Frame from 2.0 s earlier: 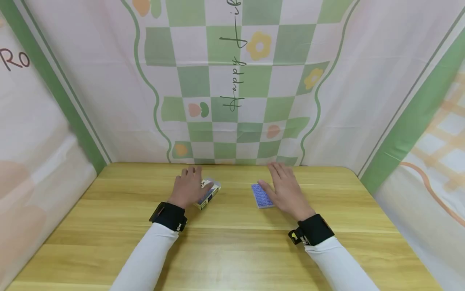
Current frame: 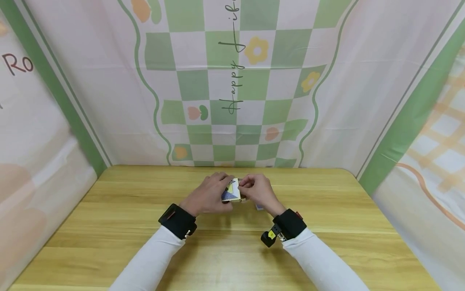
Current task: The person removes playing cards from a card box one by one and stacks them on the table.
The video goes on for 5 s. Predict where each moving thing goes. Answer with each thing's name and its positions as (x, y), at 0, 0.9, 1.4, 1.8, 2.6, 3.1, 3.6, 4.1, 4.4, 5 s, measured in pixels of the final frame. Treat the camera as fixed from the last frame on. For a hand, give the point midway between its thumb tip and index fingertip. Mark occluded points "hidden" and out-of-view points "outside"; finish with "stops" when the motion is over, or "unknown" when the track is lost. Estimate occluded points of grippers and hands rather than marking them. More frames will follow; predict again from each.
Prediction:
white patterned card box: (231, 191) (230, 194) (226, 194) (225, 195) (224, 199) stops
blue-backed playing card: hidden hidden (239, 194) (241, 195) (243, 199) (243, 201) (245, 203) (252, 193) (256, 190) (260, 192)
left hand: (240, 192) (240, 195) (235, 196) (234, 198) (235, 202) (234, 204) stops
right hand: (246, 189) (246, 193) (249, 190) (251, 190) (252, 202) (253, 203) (255, 204) (263, 196) (268, 193) (269, 192)

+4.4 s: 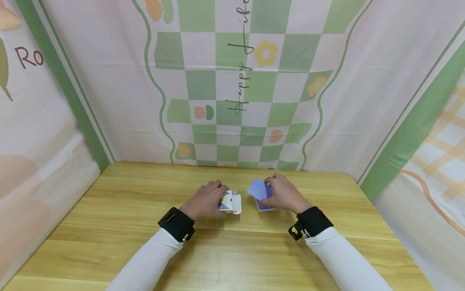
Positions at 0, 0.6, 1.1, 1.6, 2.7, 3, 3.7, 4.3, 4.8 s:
right hand: (270, 194) (272, 193) (272, 197) (272, 198) (271, 199) (271, 199) (270, 194) (246, 196) (244, 200)

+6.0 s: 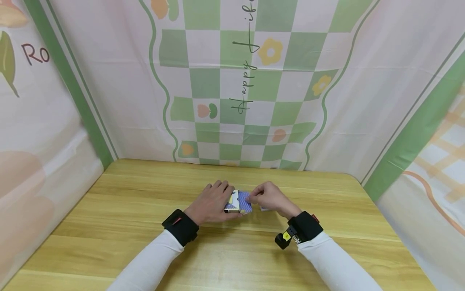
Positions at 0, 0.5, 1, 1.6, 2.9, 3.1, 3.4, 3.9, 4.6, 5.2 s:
white patterned card box: (232, 201) (232, 202) (232, 203) (232, 203) (226, 202) stops
blue-backed playing card: (245, 201) (245, 203) (246, 204) (248, 204) (265, 194) stops
left hand: (244, 204) (245, 205) (245, 206) (245, 206) (237, 205) stops
right hand: (257, 200) (253, 204) (252, 208) (252, 208) (276, 198) (279, 197) (278, 196) (275, 200) stops

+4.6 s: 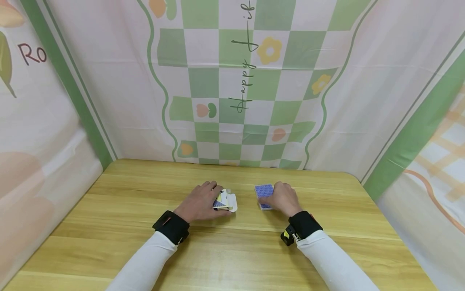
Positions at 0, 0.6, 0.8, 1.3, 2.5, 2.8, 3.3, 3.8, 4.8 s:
left hand: (233, 203) (233, 203) (233, 204) (235, 204) (242, 204) (244, 205) (243, 206) (240, 205) (238, 205)
right hand: (275, 199) (275, 200) (275, 201) (273, 196) (247, 200) (247, 202) (247, 203) (252, 201) (252, 194)

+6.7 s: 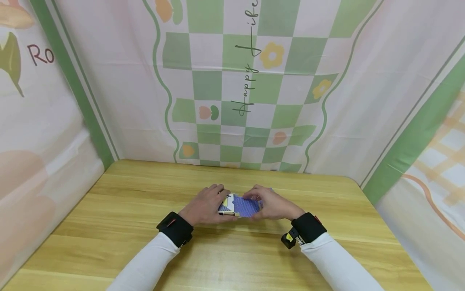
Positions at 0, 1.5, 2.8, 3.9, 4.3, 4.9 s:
blue-backed playing card: (246, 206) (268, 195) (266, 197) (265, 198) (268, 195) (268, 195)
right hand: (254, 210) (277, 200) (275, 201) (275, 202) (274, 202) (248, 200)

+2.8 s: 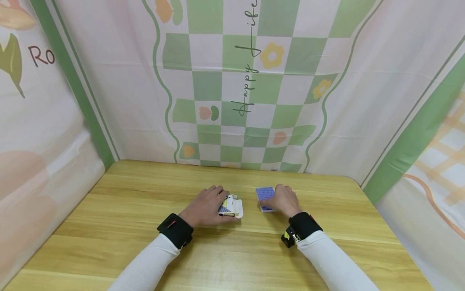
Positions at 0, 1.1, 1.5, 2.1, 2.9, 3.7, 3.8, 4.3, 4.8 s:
right hand: (275, 201) (275, 202) (274, 202) (248, 200) (247, 207) (252, 207) (253, 207) (256, 205) (252, 200)

